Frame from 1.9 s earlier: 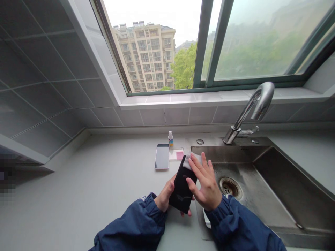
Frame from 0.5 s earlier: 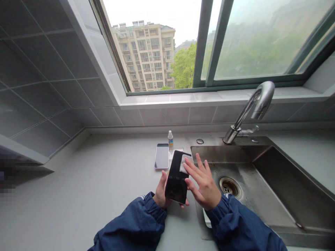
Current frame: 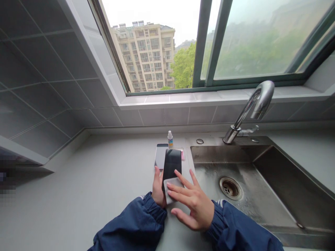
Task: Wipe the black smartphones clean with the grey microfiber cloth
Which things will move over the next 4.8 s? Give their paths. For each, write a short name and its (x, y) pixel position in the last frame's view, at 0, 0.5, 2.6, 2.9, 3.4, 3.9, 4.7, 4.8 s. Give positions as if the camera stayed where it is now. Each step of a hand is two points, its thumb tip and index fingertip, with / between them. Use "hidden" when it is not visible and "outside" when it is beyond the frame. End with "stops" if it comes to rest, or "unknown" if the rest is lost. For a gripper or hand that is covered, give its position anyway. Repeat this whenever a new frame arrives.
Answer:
black smartphone with square corners: (172, 172) (180, 177) (183, 180) (184, 187) (176, 174) (182, 179) (171, 171) (171, 171)
grey microfiber cloth: (172, 190) (179, 171) (179, 171) (187, 164) (178, 172) (176, 175) (177, 178) (175, 182)
left hand: (159, 166)/(178, 164) (166, 170)/(181, 166) (171, 176)/(183, 171) (176, 180)/(186, 170) (163, 169)/(180, 166) (168, 175)/(181, 172) (158, 167)/(174, 163) (157, 167)/(175, 164)
right hand: (175, 211)/(167, 194) (177, 193)/(175, 171) (178, 195)/(175, 172) (185, 180)/(186, 161) (180, 190)/(175, 173) (174, 199)/(171, 177) (179, 193)/(173, 179) (177, 199)/(170, 184)

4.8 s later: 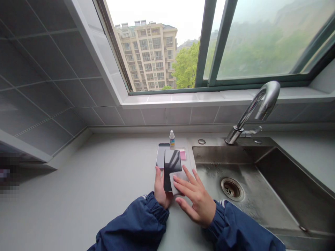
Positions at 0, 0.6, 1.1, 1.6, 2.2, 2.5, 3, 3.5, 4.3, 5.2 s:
black smartphone with square corners: (173, 171) (178, 173) (186, 184) (182, 178) (179, 173) (179, 174) (180, 174) (182, 169) (179, 158) (180, 156)
grey microfiber cloth: (177, 182) (175, 183) (190, 164) (188, 165) (191, 185) (189, 188) (186, 191) (183, 195) (181, 190) (181, 190)
left hand: (159, 167)/(177, 163) (168, 175)/(183, 174) (185, 199)/(191, 176) (174, 177)/(181, 166) (170, 170)/(180, 167) (170, 169)/(179, 166) (175, 168)/(182, 171) (183, 175)/(181, 170) (183, 176)/(173, 163) (159, 159)/(152, 153)
right hand: (179, 199)/(172, 184) (176, 204)/(169, 183) (191, 180)/(190, 162) (193, 175)/(189, 166) (188, 173)/(184, 171) (185, 177)/(181, 182) (182, 181)/(181, 183) (186, 174)/(185, 178) (182, 164)/(181, 164) (182, 177)/(186, 177)

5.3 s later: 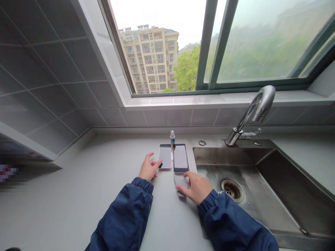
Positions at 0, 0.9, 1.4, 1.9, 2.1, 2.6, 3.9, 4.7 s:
black smartphone with pale rounded frame: (165, 157) (160, 158) (174, 167) (177, 175) (185, 185) (183, 185) stops
grey microfiber cloth: (181, 185) (182, 181) (189, 175) (195, 168) (190, 169) (181, 180) (180, 185) (180, 188)
left hand: (162, 160)/(154, 154) (157, 160)/(157, 158) (173, 174)/(173, 160) (167, 166)/(186, 168) (172, 173)/(191, 175) (171, 173)/(186, 171) (170, 174)/(187, 175) (170, 173)/(187, 174)
right hand: (180, 184)/(184, 179) (181, 178)/(187, 182) (188, 167)/(185, 165) (198, 164)/(199, 170) (195, 177)/(197, 178) (186, 207)/(179, 184) (183, 212)/(177, 187) (184, 212)/(177, 190)

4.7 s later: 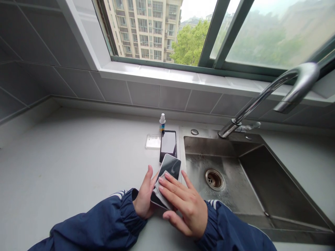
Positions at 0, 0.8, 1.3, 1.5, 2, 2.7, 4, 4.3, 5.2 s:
black smartphone with pale rounded frame: (166, 181) (166, 180) (171, 188) (166, 179) (167, 187) (167, 185) (168, 189) (169, 192) (167, 190)
grey microfiber cloth: (164, 188) (162, 192) (174, 173) (167, 185) (174, 171) (166, 181) (165, 181) (168, 181) (167, 185)
left hand: (154, 165)/(174, 166) (154, 167)/(173, 166) (166, 173)/(178, 169) (160, 167)/(178, 170) (161, 168)/(180, 171) (157, 165)/(176, 167) (157, 167)/(179, 170) (157, 169)/(177, 168) (155, 167)/(176, 167)
right hand: (165, 214)/(160, 187) (164, 222)/(158, 191) (173, 195)/(171, 170) (164, 219)/(158, 193) (174, 191)/(171, 169) (169, 203)/(163, 182) (167, 215)/(161, 187) (172, 197)/(165, 180) (169, 213)/(162, 191)

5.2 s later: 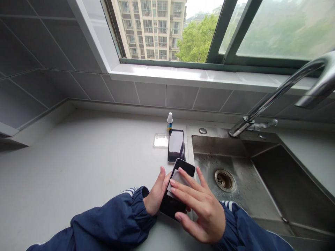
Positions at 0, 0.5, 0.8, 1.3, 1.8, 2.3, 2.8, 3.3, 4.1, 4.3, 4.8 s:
grey microfiber cloth: (176, 184) (185, 177) (189, 170) (189, 166) (173, 192) (190, 168) (180, 174) (176, 183) (174, 189) (173, 192) (183, 172)
right hand: (180, 212)/(172, 190) (190, 190)/(182, 181) (192, 184)/(188, 170) (189, 183)/(187, 163) (174, 225)/(168, 194) (189, 182)/(186, 163) (178, 207)/(175, 179) (177, 216)/(170, 190) (174, 238)/(166, 198) (176, 247)/(165, 202) (183, 192)/(180, 169)

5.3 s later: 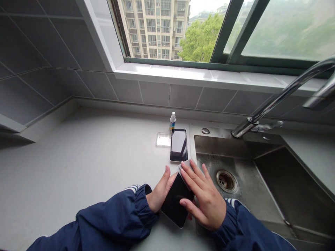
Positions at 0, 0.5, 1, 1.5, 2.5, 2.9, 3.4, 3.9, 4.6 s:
black smartphone with pale rounded frame: (180, 195) (179, 191) (178, 186) (178, 185) (178, 191) (177, 189) (174, 180) (175, 184) (175, 181)
grey microfiber cloth: (186, 169) (177, 184) (172, 200) (172, 200) (186, 176) (185, 174) (172, 197) (180, 184) (175, 197)
left hand: (170, 165)/(192, 168) (168, 162)/(191, 170) (166, 161)/(189, 170) (167, 162)/(188, 169) (167, 162)/(192, 171) (166, 162)/(191, 169) (162, 159)/(189, 168) stops
right hand: (182, 199)/(181, 171) (175, 229)/(169, 191) outside/(162, 215) (172, 250)/(161, 214) (190, 191)/(183, 173) (187, 200)/(181, 176) outside/(167, 206) (190, 224)/(177, 186) outside/(168, 207)

